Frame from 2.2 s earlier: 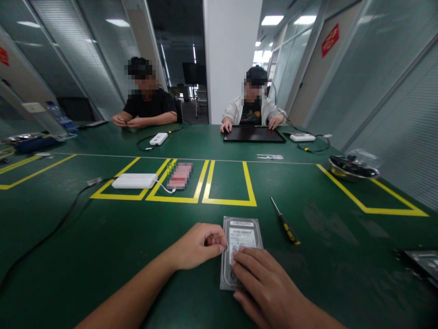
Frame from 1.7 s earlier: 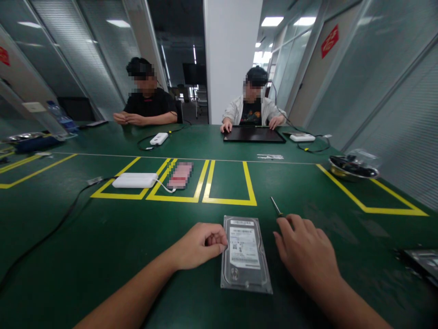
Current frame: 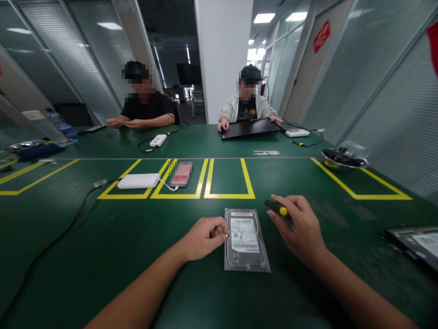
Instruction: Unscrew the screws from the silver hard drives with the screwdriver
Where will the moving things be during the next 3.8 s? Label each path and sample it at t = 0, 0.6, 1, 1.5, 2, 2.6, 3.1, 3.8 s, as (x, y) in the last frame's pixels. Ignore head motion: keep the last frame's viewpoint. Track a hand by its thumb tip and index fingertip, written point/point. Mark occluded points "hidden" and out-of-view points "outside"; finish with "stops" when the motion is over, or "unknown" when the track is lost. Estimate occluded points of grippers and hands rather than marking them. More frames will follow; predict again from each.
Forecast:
black and yellow screwdriver: (275, 207) (270, 197) (254, 203) (240, 207) (236, 209) (235, 208) stops
right hand: (273, 210)/(274, 197) (272, 200)/(279, 174) (255, 203)/(256, 181) (240, 208)/(242, 192) (236, 210)/(238, 196) (235, 212)/(237, 198) (234, 216)/(234, 202) (236, 213)/(233, 201)

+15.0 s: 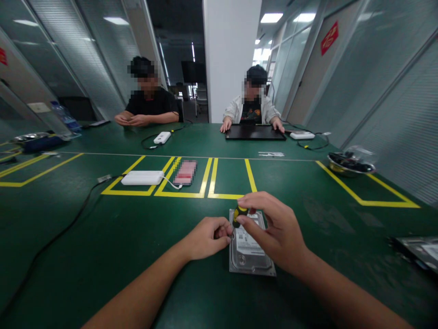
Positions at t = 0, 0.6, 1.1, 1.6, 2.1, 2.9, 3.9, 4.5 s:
black and yellow screwdriver: (238, 215) (240, 215) (240, 214) (291, 195) (316, 209) (292, 225) (292, 217) (293, 220)
left hand: (228, 240)/(229, 238) (229, 240)/(229, 238) (228, 240)/(231, 237) (229, 240)/(231, 235) (229, 241)/(231, 235) (229, 240)/(231, 234) (259, 291)/(264, 244) (247, 282)/(262, 244)
right hand: (242, 218)/(240, 208) (243, 218)/(240, 208) (240, 220)/(238, 207) (296, 193)/(299, 175) (321, 206)/(328, 197) (291, 231)/(290, 223) stops

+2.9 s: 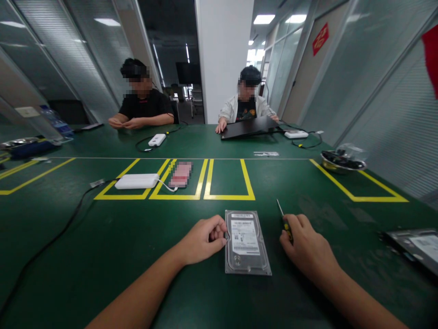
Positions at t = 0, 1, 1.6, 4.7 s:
left hand: (224, 241)/(226, 235) (254, 291)/(259, 244) (242, 282)/(256, 244) (251, 285)/(258, 244)
right hand: (285, 230)/(284, 222) (286, 228)/(284, 219) (285, 228)/(282, 221) (370, 229)/(369, 229)

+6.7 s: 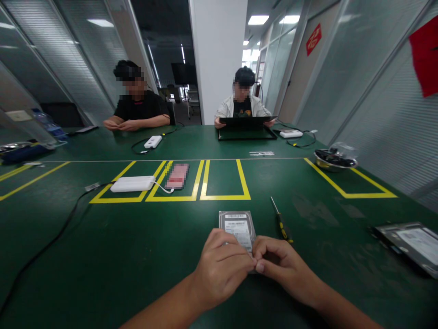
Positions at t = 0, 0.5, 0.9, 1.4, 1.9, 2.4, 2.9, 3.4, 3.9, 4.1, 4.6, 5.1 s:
left hand: (250, 261)/(256, 264) (250, 262)/(256, 264) (254, 257)/(259, 259) (255, 259)/(256, 258) (251, 261)/(255, 261) (253, 260)/(256, 258) (250, 261)/(254, 259) (242, 239)/(243, 241) (252, 232)/(252, 235) (255, 235)/(255, 237) stops
right hand: (254, 262)/(258, 267) (256, 258)/(259, 267) (257, 254)/(259, 263) (256, 254)/(259, 264) (255, 256)/(258, 267) (255, 257)/(257, 267) (255, 256)/(257, 267) (250, 280)/(249, 288) (249, 282)/(250, 291) (250, 282)/(251, 289) (251, 277)/(251, 286) (251, 277)/(250, 284)

